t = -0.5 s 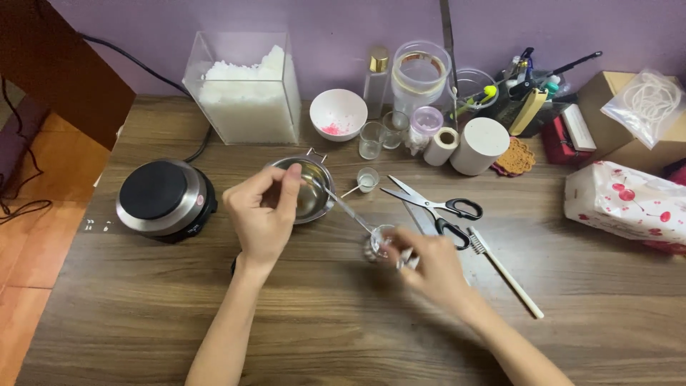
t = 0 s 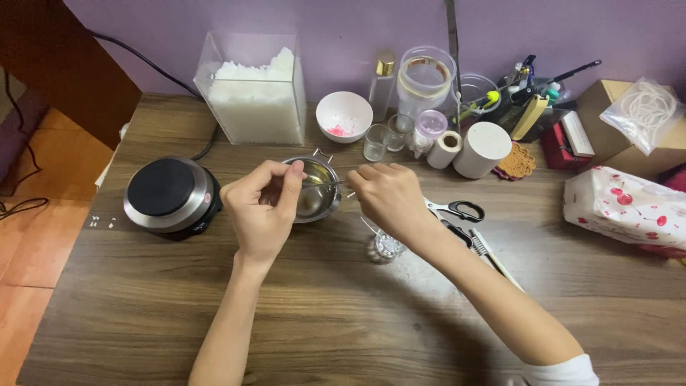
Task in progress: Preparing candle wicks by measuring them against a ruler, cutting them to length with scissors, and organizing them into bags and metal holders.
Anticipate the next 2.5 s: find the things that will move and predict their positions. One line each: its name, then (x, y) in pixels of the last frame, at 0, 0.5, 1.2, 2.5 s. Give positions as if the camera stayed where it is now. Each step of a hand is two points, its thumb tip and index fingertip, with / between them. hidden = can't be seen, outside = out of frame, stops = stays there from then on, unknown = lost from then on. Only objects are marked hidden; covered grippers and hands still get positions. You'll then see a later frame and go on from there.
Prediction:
metal stirring spoon: (325, 184) (326, 184) (330, 196) (325, 199)
left hand: (296, 160)/(305, 179) (298, 161)/(305, 180) (319, 169)/(319, 188) (372, 256)/(368, 233)
right hand: (359, 189)/(360, 190) (358, 185)/(355, 189) (356, 203)/(355, 196) (380, 234)/(380, 222)

